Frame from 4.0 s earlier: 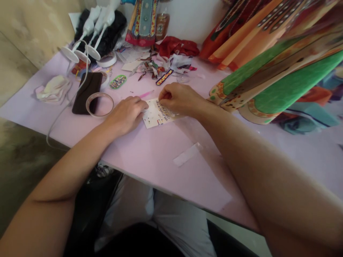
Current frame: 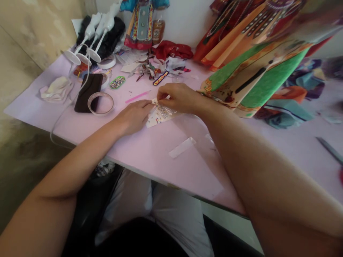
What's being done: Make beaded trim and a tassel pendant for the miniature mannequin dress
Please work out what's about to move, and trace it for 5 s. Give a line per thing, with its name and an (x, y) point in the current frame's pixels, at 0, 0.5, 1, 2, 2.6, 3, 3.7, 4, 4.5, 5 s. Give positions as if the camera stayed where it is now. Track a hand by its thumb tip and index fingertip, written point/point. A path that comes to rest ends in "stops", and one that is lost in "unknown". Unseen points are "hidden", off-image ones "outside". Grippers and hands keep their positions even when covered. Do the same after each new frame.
short rhinestone trim strip: hidden hidden (165, 112) (177, 118) (176, 116) (170, 117) (163, 124) (161, 126) (184, 104) (180, 108)
left hand: (146, 113)/(154, 106) (146, 113)/(155, 107) (146, 114)/(155, 109) (146, 114)/(155, 107) (165, 125)/(163, 118) (165, 119)/(160, 118) (156, 121)/(156, 123) (153, 122)/(154, 125) (147, 110)/(150, 112) (143, 109)/(148, 110)
right hand: (162, 101)/(160, 104) (166, 102)/(164, 105) (164, 103)/(163, 107) (182, 113)/(186, 116) (181, 119)/(185, 116) (179, 123)/(179, 118) (172, 132)/(167, 128) (173, 133)/(165, 131) (197, 111)/(193, 108) (196, 112)/(190, 111)

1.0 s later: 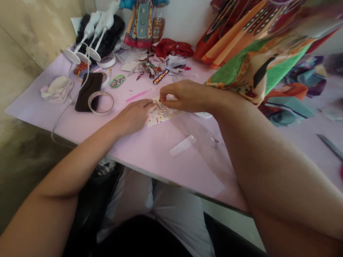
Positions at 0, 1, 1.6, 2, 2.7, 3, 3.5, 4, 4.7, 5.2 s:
short rhinestone trim strip: (165, 111) (178, 117) (177, 115) (170, 115) (164, 122) (162, 125) (185, 102) (181, 106) (185, 118) (195, 138)
left hand: (146, 112)/(155, 107) (146, 113)/(155, 106) (165, 123)/(164, 116) (166, 118)/(160, 117) (156, 120)/(156, 121) (154, 121)/(155, 124) (148, 109)/(151, 110) (144, 108)/(148, 108) (146, 104)/(150, 106) (169, 133)/(169, 138)
right hand: (165, 101)/(164, 106) (183, 111)/(187, 114) (182, 117)/(186, 114) (180, 121)/(180, 116) (173, 131)/(168, 127) (174, 131)/(166, 129) (198, 109)/(194, 106) (197, 110)/(191, 109) (190, 116)/(194, 119) (192, 136)/(204, 139)

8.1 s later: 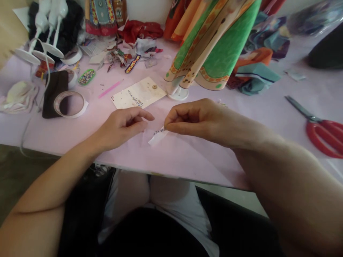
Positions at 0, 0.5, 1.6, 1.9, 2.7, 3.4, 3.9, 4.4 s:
left hand: (146, 124)/(152, 122) (148, 134)/(153, 136) (147, 138)/(154, 142) (147, 139)/(154, 142) (147, 138)/(154, 141) (147, 138)/(154, 142) (148, 138)/(153, 142) (150, 139)/(156, 141)
right hand: (160, 128)/(169, 132) (159, 129)/(172, 135) (160, 127)/(169, 135) (162, 122)/(173, 134) (163, 123)/(169, 134) (162, 123)/(168, 134) (165, 123)/(174, 132) (168, 123)/(186, 131)

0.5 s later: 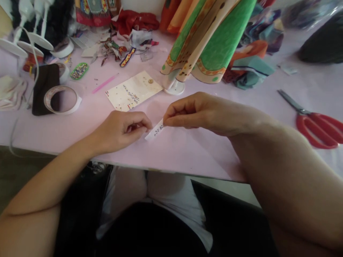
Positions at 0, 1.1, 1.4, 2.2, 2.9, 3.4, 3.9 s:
right hand: (156, 123)/(169, 130) (156, 122)/(165, 129) (159, 117)/(170, 129) (159, 117)/(166, 128) (159, 117)/(165, 128) (161, 117)/(171, 127) (164, 118)/(183, 125)

